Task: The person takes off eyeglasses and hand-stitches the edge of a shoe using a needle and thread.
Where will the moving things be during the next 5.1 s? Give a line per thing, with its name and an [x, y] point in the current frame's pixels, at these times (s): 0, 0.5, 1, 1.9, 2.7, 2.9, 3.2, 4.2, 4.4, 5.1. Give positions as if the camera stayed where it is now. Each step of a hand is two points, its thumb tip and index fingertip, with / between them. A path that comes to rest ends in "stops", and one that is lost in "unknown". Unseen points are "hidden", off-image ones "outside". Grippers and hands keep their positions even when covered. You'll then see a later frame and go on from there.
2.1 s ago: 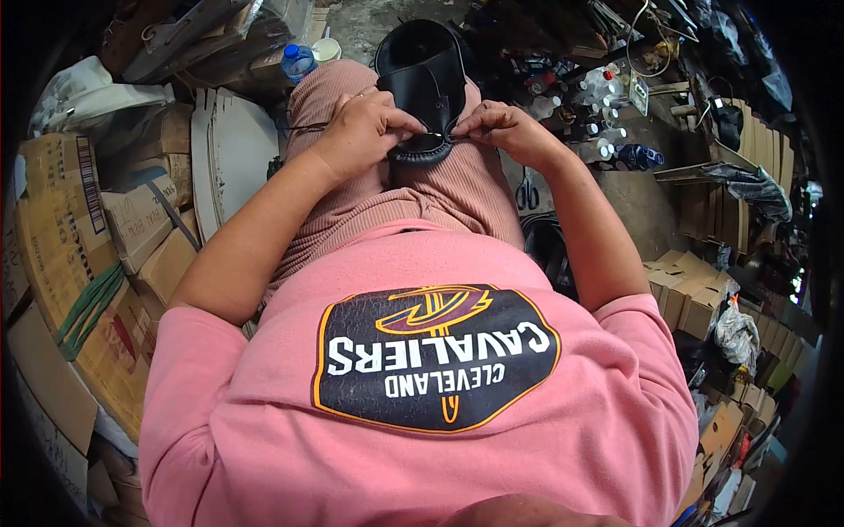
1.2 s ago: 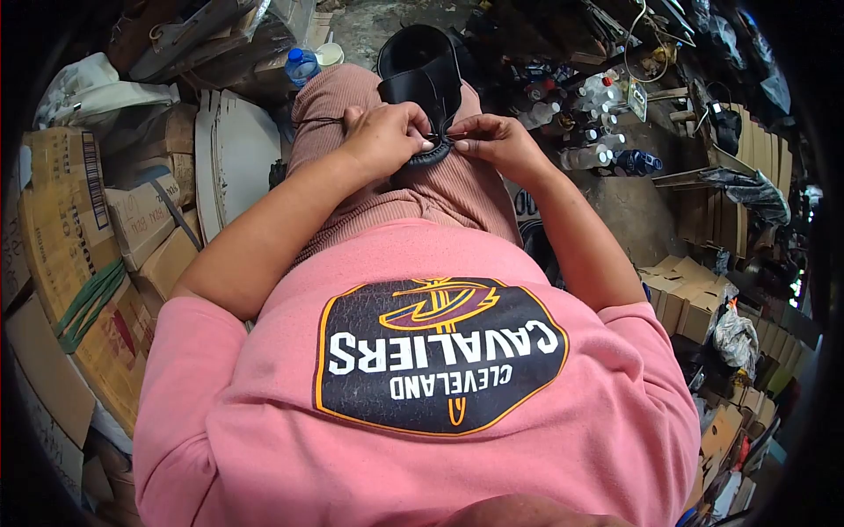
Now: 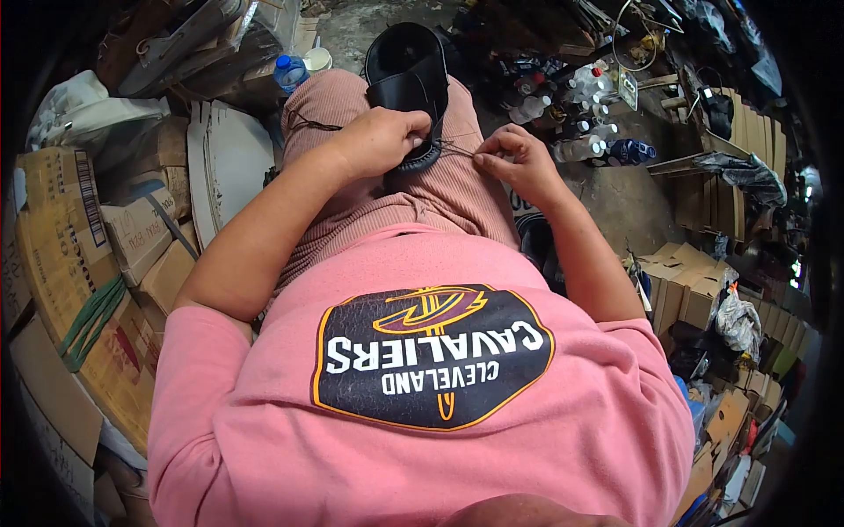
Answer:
sewing needle with black thread: [464, 153] [472, 117] [457, 135] [590, 182] [475, 138] [452, 131] [444, 138] [426, 133] [423, 134] [301, 70]
left hand: [418, 141]/[420, 138] [412, 140]/[415, 136] [350, 143]/[366, 138] [129, 141]/[123, 140] [332, 120]/[333, 109] [416, 125]/[429, 97] [425, 133]/[433, 110] [409, 138]/[427, 129] [409, 135]/[421, 123] [289, 53]/[317, 69]
right hand: [482, 158]/[482, 154] [484, 115]/[481, 106] [491, 139]/[478, 135] [601, 187]/[596, 180] [489, 141]/[482, 137] [477, 137]/[462, 126] [469, 137]/[453, 129] [446, 143]/[443, 143] [442, 144]/[435, 143] [548, 153]/[537, 147]

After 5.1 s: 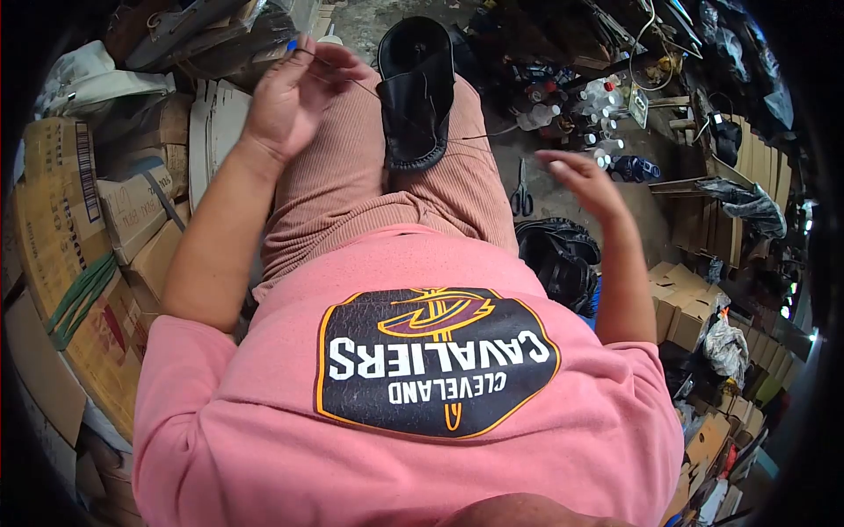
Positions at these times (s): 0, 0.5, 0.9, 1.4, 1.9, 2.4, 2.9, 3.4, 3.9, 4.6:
black leather shoe: [415, 94] [415, 94] [415, 92] [422, 101] [427, 98] [436, 95] [425, 93] stops
sewing needle with black thread: [314, 57] [263, 115] hidden hidden hidden hidden hidden hidden hidden hidden
sewing needle with black thread: hidden hidden hidden hidden hidden hidden hidden [453, 134] [473, 140] [459, 139]
left hand: [303, 38]/[331, 58] [266, 101]/[271, 102] [385, 71]/[361, 63] [372, 73]/[373, 58] [390, 121]/[393, 112] [404, 115]/[412, 114] [409, 120]/[416, 110] [449, 128]/[453, 111] [445, 125]/[451, 115] [442, 129]/[455, 125]
right hand: [555, 164]/[545, 158] [567, 168]/[556, 167] [438, 116]/[445, 73] [431, 156]/[445, 149] [438, 147]/[454, 141] [457, 132]/[480, 134] [443, 136]/[460, 125] [453, 151]/[464, 143] [496, 157]/[493, 149] [486, 151]/[469, 139]

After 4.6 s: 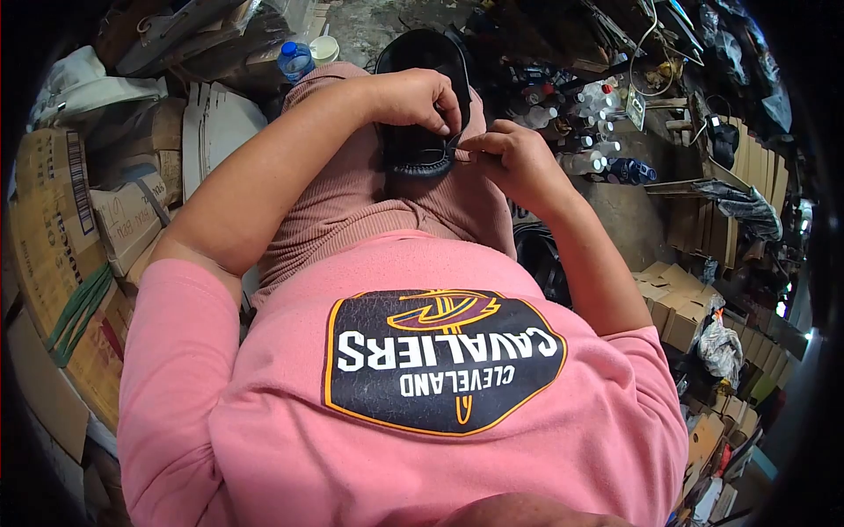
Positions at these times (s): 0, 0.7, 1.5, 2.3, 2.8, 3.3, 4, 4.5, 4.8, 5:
left hand: [440, 138]/[453, 133] [427, 147]/[450, 135] [277, 75]/[280, 61] [399, 147]/[412, 144] [408, 152]/[421, 149] [403, 157]/[408, 151] [394, 148]/[400, 142] [412, 156]/[415, 144] [423, 155]/[423, 145] [416, 154]/[417, 146]
right hand: [485, 161]/[468, 149] [469, 154]/[459, 147] [468, 172]/[451, 156] [483, 155]/[452, 146] [475, 157]/[449, 146] [472, 170]/[447, 152] [467, 167]/[450, 146] [457, 160]/[448, 141] [446, 152]/[445, 144] [448, 157]/[453, 152]

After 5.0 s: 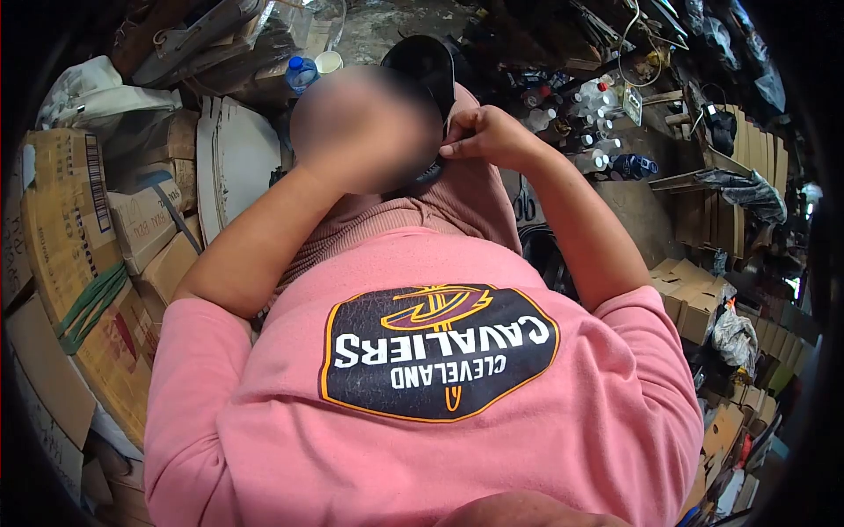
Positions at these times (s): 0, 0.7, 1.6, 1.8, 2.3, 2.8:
sewing needle with black thread: hidden [490, 160] [464, 162] [481, 131] [530, 119] [577, 111]
left hand: [419, 152]/[419, 144] [424, 146]/[427, 143] [450, 157]/[421, 150] [452, 149]/[426, 146] [412, 150]/[416, 148] [292, 125]/[296, 120]
right hand: [449, 154]/[454, 150] [499, 162]/[498, 156] [478, 167]/[481, 164] [490, 128]/[492, 123] [466, 150]/[456, 146] [588, 104]/[582, 106]

